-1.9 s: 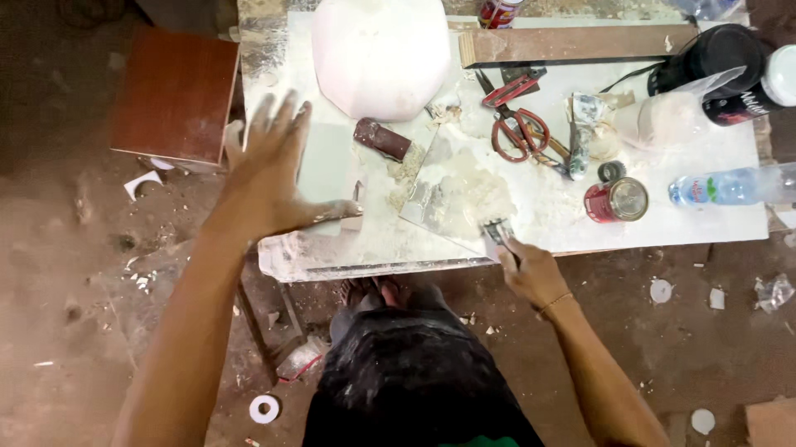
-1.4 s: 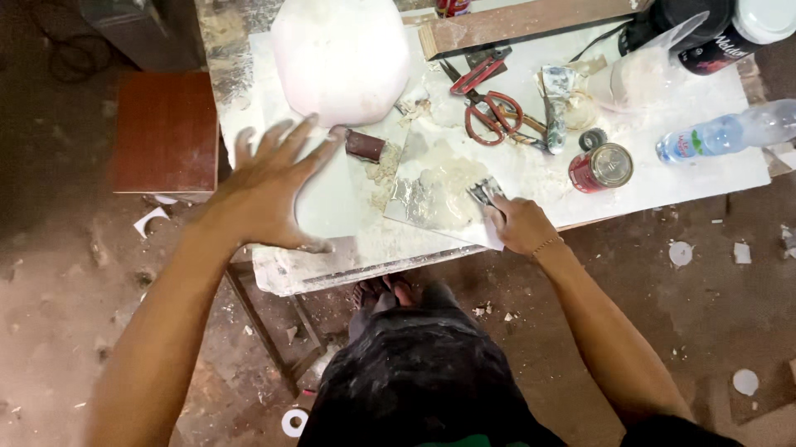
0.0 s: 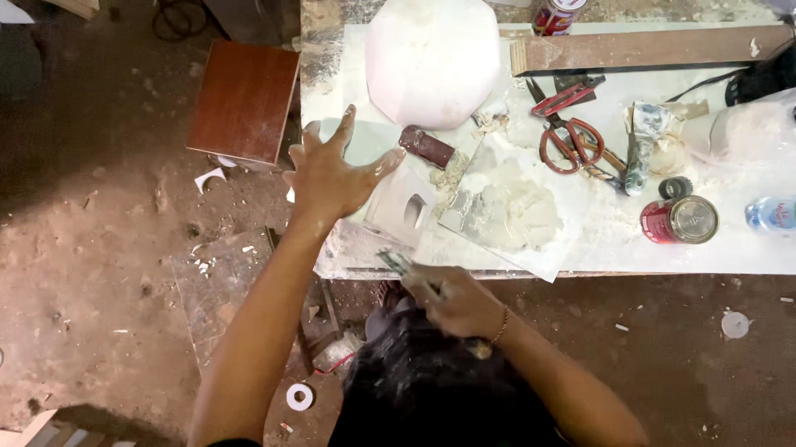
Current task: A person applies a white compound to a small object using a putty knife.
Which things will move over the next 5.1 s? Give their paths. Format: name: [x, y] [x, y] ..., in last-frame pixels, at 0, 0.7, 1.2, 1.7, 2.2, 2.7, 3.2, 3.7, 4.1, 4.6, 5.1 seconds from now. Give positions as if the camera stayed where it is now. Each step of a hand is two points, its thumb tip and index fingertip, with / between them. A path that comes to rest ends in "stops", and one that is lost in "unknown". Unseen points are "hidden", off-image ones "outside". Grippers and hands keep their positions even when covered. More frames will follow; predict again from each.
putty knife: [423, 286] [419, 250] [424, 274] [440, 268] [425, 239] [415, 216] [419, 205] [390, 255] [413, 213] [393, 256] [428, 223]
left hand: [402, 155]/[351, 110] [411, 148]/[357, 107] [390, 132]/[343, 100] [386, 136]/[346, 96] [394, 152]/[355, 101] [395, 136]/[355, 97] [402, 152]/[360, 104] [399, 146]/[356, 102] [406, 149]/[360, 103] [404, 147]/[357, 106] [393, 137]/[349, 102]
right hand: [410, 277]/[404, 292] [409, 254]/[411, 289] [416, 284]/[422, 294] [437, 280]/[432, 263] [430, 244]/[421, 236] [409, 218]/[401, 218] [421, 223]/[420, 223] [393, 268]/[398, 264] [416, 226]/[413, 228] [391, 267]/[398, 264] [424, 237]/[419, 235]

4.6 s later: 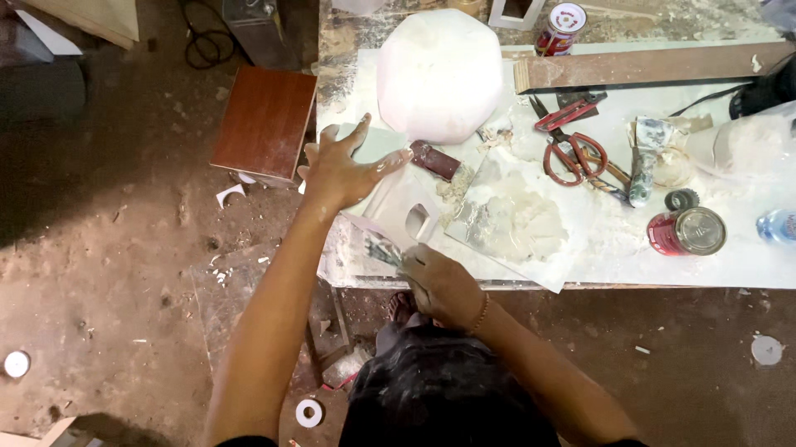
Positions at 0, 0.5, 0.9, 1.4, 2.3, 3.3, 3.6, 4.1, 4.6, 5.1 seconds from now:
putty knife: [400, 263] [434, 232] [443, 233] [436, 218] [438, 218] [395, 269] [407, 240] [417, 255] [437, 273] [440, 281]
left hand: [408, 156]/[367, 120] [399, 148]/[359, 117] [421, 170]/[374, 124] [418, 171]/[379, 123] [401, 166]/[366, 122] [400, 155]/[361, 121] [404, 138]/[357, 118] [405, 143]/[363, 117] [409, 153]/[371, 117] [398, 131]/[361, 109]
right hand: [398, 274]/[405, 271] [431, 245]/[426, 244] [437, 251]/[431, 246] [431, 231]/[439, 227] [435, 230]/[438, 229] [399, 284]/[402, 280] [400, 260]/[405, 246] [417, 275]/[415, 272] [435, 286]/[442, 291] [434, 293]/[437, 287]

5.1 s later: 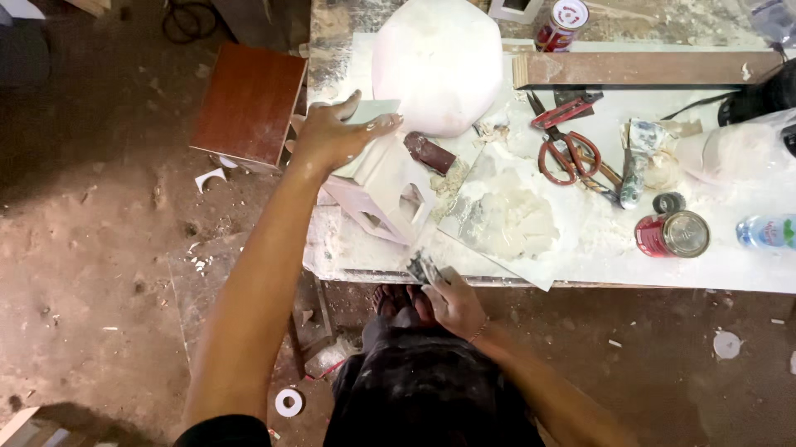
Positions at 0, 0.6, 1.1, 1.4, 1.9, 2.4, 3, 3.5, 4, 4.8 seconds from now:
putty knife: [430, 276] [446, 261] [447, 258] [412, 210] [413, 272] [438, 239] [430, 246] [410, 223] [449, 261] [510, 310]
small white model tower with arched openings: [377, 174] [370, 181] [377, 183] [382, 178] [389, 184] [384, 187] [381, 187] [381, 176] [381, 188] [412, 213]
left hand: [398, 121]/[358, 96] [384, 133]/[352, 101] [415, 147]/[372, 107] [419, 137]/[374, 102] [433, 149]/[384, 110] [423, 153]/[376, 110] [422, 149]/[372, 111] [402, 117]/[362, 107] [395, 136]/[371, 117] [455, 200]/[424, 157]
right hand: [424, 288]/[427, 282] [453, 265]/[442, 277] [457, 239]/[446, 273] [407, 216]/[402, 215] [418, 272]/[403, 261] [441, 251]/[428, 239] [436, 257]/[421, 255] [407, 227]/[395, 228] [448, 249]/[429, 257] [492, 279]/[486, 309]

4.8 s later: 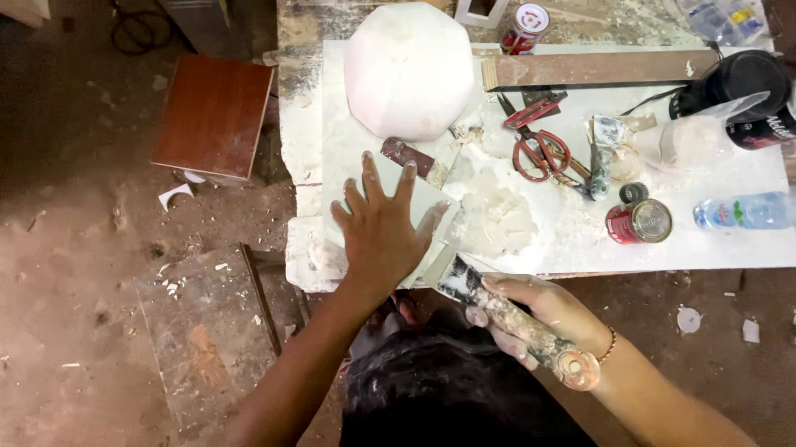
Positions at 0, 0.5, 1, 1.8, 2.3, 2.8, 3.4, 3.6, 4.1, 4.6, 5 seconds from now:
putty knife: [504, 310] [502, 305] [434, 324] [482, 321] [501, 291] [506, 268] [499, 251] [475, 238] [494, 241] [459, 242] [445, 220]
small white model tower with arched openings: [400, 221] [395, 224] [398, 216] [393, 222] [397, 226] [392, 226] [398, 222] [399, 224] [399, 224] [374, 208] [372, 203]
left hand: [442, 206]/[408, 165] [438, 208]/[404, 171] [443, 205]/[408, 166] [439, 208]/[406, 169] [440, 213]/[404, 172] [438, 215]/[401, 178] [440, 211]/[404, 176] [442, 211]/[405, 178] [443, 211]/[405, 176] [388, 168]/[368, 140] [404, 177]/[375, 146]
right hand: [485, 281]/[480, 311] [500, 274]/[474, 291] [425, 288]/[423, 301] [470, 295]/[462, 337] [478, 259]/[475, 301] [521, 262]/[494, 286] [497, 236]/[475, 251] [461, 214]/[454, 235] [497, 244]/[474, 256] [437, 219]/[414, 236] [455, 196]/[434, 212]

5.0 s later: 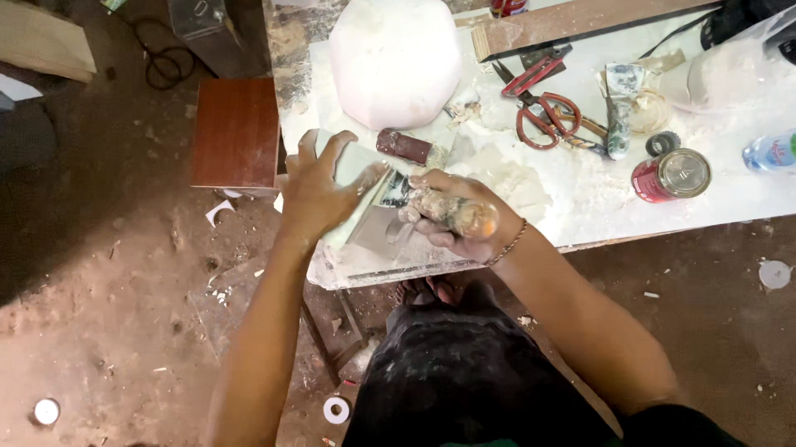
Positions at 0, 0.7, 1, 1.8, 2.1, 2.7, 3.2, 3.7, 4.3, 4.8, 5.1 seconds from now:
putty knife: [432, 205] [441, 243] [432, 267] [429, 285] [439, 285] [452, 253] [462, 226] [467, 212] [388, 199] [400, 196] [413, 203]
left hand: [383, 168]/[354, 141] [387, 171]/[357, 144] [381, 166]/[351, 143] [379, 166]/[351, 141] [382, 172]/[355, 144] [388, 174]/[357, 146] [386, 175]/[359, 145] [385, 173]/[357, 144] [354, 153]/[339, 132] [352, 152]/[335, 129] [360, 154]/[339, 135]
right hand: [437, 179]/[420, 199] [419, 218]/[409, 232] [420, 242]/[406, 258] [407, 259]/[404, 287] [407, 251]/[399, 277] [431, 227]/[420, 248] [453, 202]/[447, 216] [449, 193]/[452, 216] [396, 219]/[389, 209] [406, 217]/[400, 216] [419, 216]/[411, 201]

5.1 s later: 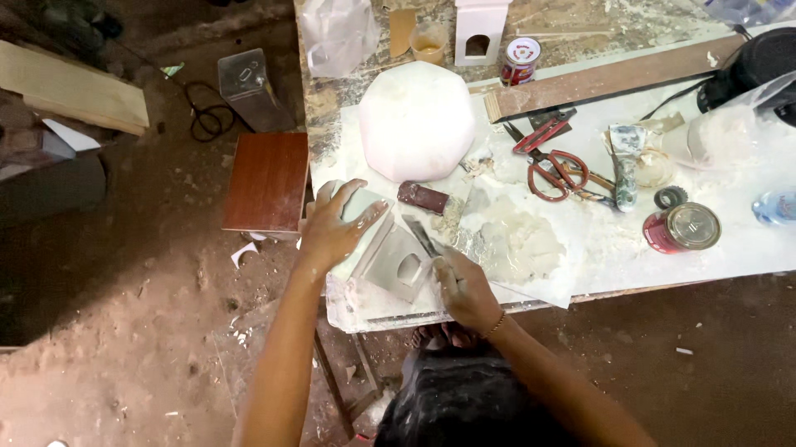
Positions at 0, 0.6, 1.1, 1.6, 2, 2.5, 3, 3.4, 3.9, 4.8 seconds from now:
putty knife: [432, 248] [432, 261] [421, 256] [422, 225] [427, 259] [427, 335] [428, 297] [426, 251] [426, 248] [434, 224]
left hand: [385, 204]/[367, 187] [388, 194]/[364, 183] [390, 188]/[360, 179] [380, 182]/[351, 181] [373, 182]/[347, 183] [385, 194]/[354, 189] [386, 197]/[355, 191] [381, 199]/[351, 194] [384, 198]/[355, 194] [388, 205]/[384, 179]
right hand: [438, 260]/[430, 246] [438, 273]/[425, 268] [426, 271]/[417, 263] [423, 238]/[419, 220] [428, 270]/[410, 265] [429, 338]/[405, 318] [423, 296]/[414, 283] [423, 287]/[416, 264] [419, 253]/[412, 232] [443, 231]/[426, 224]

